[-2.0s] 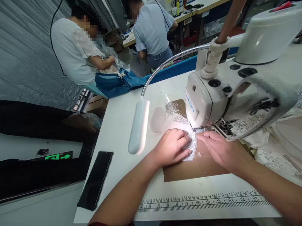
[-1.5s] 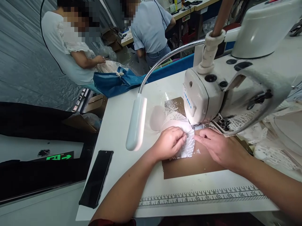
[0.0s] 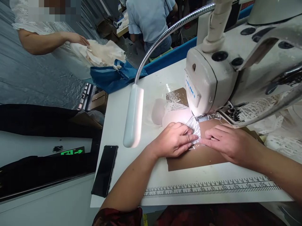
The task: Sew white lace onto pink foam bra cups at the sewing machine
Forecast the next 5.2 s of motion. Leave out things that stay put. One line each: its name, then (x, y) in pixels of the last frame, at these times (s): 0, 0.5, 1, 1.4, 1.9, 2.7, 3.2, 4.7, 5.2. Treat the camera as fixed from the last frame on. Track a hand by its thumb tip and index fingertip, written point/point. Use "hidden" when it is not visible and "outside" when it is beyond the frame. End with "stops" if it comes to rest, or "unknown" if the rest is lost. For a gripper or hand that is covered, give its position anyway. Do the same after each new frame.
pink foam bra cup with white lace: (182, 121) (182, 121) (182, 121) (182, 120) (182, 117) (175, 112) (179, 123) (179, 128) (182, 127)
left hand: (192, 144)/(199, 138) (192, 146)/(199, 140) (194, 148)/(202, 144) (195, 137)/(199, 128) (195, 134)/(197, 124) (190, 128)/(195, 120) (197, 141)/(189, 123) (198, 140)/(195, 144) (201, 143)/(200, 128)
right hand: (219, 143)/(199, 142) (219, 142)/(201, 143) (217, 141)/(203, 143) (218, 144)/(203, 144) (218, 140)/(203, 140) (220, 129)/(201, 124) (219, 132)/(206, 130) (205, 137)/(202, 140) (211, 141)/(208, 143)

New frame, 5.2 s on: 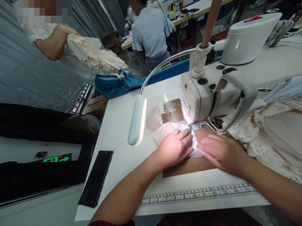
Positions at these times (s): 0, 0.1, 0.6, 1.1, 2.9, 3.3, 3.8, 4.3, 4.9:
pink foam bra cup with white lace: (177, 134) (176, 133) (177, 131) (172, 127) (184, 159) (184, 165) (189, 170) (189, 174) (195, 181)
black thread snips: hidden hidden hidden hidden (216, 143) (197, 139) (202, 147) (208, 143) (199, 153)
left hand: (194, 149)/(193, 136) (194, 148)/(192, 134) (192, 148)/(191, 132) (186, 138)/(187, 129) (183, 150)/(179, 126) (185, 152)/(183, 147) (186, 157)/(187, 153) (176, 152)/(183, 138) (190, 163)/(187, 156)
right hand: (203, 148)/(201, 150) (203, 147)/(203, 151) (202, 146)/(198, 146) (200, 145)/(194, 140) (223, 150)/(215, 143) (200, 144)/(191, 139) (191, 152)/(198, 155) (195, 154)/(199, 149) (190, 156)/(190, 155)

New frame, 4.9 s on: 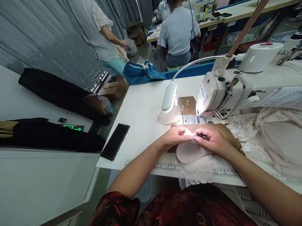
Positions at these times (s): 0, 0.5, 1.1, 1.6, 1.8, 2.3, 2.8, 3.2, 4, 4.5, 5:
pink foam bra cup with white lace: (194, 155) (193, 154) (190, 154) (215, 153) (216, 157) stops
pink foam bra cup with white lace: (168, 116) (168, 116) (171, 116) (173, 133) (177, 138) (180, 146) (181, 149) (181, 151) (181, 149) (183, 150) (183, 151)
black thread snips: (202, 136) (202, 135) (191, 146) (208, 133) (195, 129) (199, 129) (194, 130) (196, 131) (196, 130) (193, 125) (192, 130)
left hand: (195, 139)/(192, 137) (196, 136)/(194, 138) (180, 117)/(178, 112) (181, 121)/(177, 124) (183, 122)/(181, 124) (191, 135)/(188, 132) (191, 133)/(191, 134) (192, 135)/(191, 136) (183, 133)/(185, 125) (189, 133)/(188, 134) (191, 133)/(190, 135)
right hand: (195, 136)/(194, 138) (196, 138)/(193, 135) (195, 144)/(186, 141) (200, 137)/(196, 133) (187, 132)/(191, 135) (190, 131)/(189, 132) (195, 131)/(191, 129) (192, 132)/(190, 133) (189, 132)/(190, 135) (194, 128)/(189, 126) (191, 131)/(190, 132)

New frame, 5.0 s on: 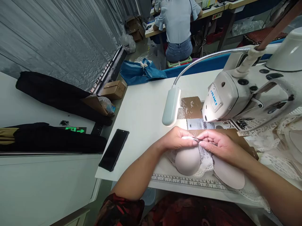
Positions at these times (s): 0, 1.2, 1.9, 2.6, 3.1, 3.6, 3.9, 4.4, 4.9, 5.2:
pink foam bra cup with white lace: (229, 173) (229, 173) (229, 173) (229, 173) (229, 173) (229, 173) (198, 148) (167, 122) (167, 104) (167, 104)
pink foam bra cup with white lace: (189, 159) (195, 155) (197, 140) (194, 137) (193, 135) (191, 127) (191, 127) (141, 120) (139, 110) (138, 112)
black thread snips: (200, 140) (238, 149) (213, 144) (212, 143) (212, 143) (214, 142) (203, 137) (182, 127) (195, 148) outside
left hand: (200, 145)/(198, 145) (194, 139)/(195, 130) (201, 139)/(206, 129) (199, 136)/(203, 128) (198, 135)/(204, 128) (196, 130)/(201, 125) (193, 129)/(197, 122) (144, 116)/(147, 114) (150, 117)/(146, 108) (202, 152)/(205, 141)
right hand: (199, 141)/(197, 141) (228, 149)/(230, 151) (219, 143)/(206, 134) (215, 141)/(206, 132) (216, 141)/(205, 132) (218, 141)/(205, 129) unknown

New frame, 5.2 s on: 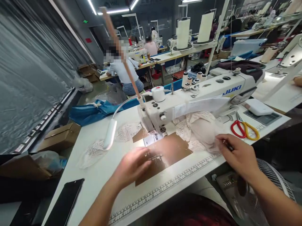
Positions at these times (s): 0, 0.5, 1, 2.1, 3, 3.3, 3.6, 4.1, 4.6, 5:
black thread snips: (227, 145) (231, 138) (218, 143) (196, 162) stops
pink foam cup with sheer lace edging: (205, 130) (208, 129) (205, 131) (107, 188) (113, 173) (102, 179) stops
pink foam bra cup with white lace: hidden hidden hidden hidden hidden (179, 159) (161, 186) (163, 216) (159, 185) (153, 185)
left hand: (149, 161)/(151, 152) (203, 139)/(209, 125) (206, 131)/(208, 127) (78, 186)/(87, 192) (121, 183)/(123, 172) (137, 199)/(129, 170) (137, 195)/(143, 190) (158, 225)/(157, 180) (152, 199)/(149, 198) (156, 194)/(156, 176)
right hand: (218, 141)/(215, 139) (222, 138)/(213, 137) (216, 143)/(209, 139) (127, 186)/(122, 190) unknown

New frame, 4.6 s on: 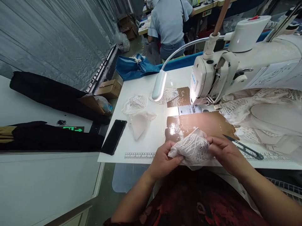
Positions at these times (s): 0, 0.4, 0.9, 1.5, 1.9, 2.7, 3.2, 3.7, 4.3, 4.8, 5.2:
pink foam bra cup with white lace: (193, 149) (188, 147) (185, 161) (188, 160) (191, 159) (161, 115) (179, 116) (181, 121) (181, 115) (182, 115) (173, 123)
left hand: (184, 157)/(179, 154) (191, 155)/(191, 142) (185, 172)/(182, 139) (189, 158)/(186, 153) (191, 150)/(191, 153) (169, 112)/(167, 118) (198, 126)/(192, 126) (192, 118)/(195, 117) (191, 113)/(195, 112) (187, 115)/(188, 108) (163, 101)/(163, 96)
right hand: (206, 144)/(202, 151) (193, 151)/(196, 156) (192, 162)/(191, 163) (189, 152)/(195, 160) (193, 149)/(192, 148) (208, 122)/(207, 125) (203, 122)/(196, 125) (205, 121)/(195, 119) (207, 121)/(195, 116) (205, 120)/(194, 116) (207, 122)/(195, 121)

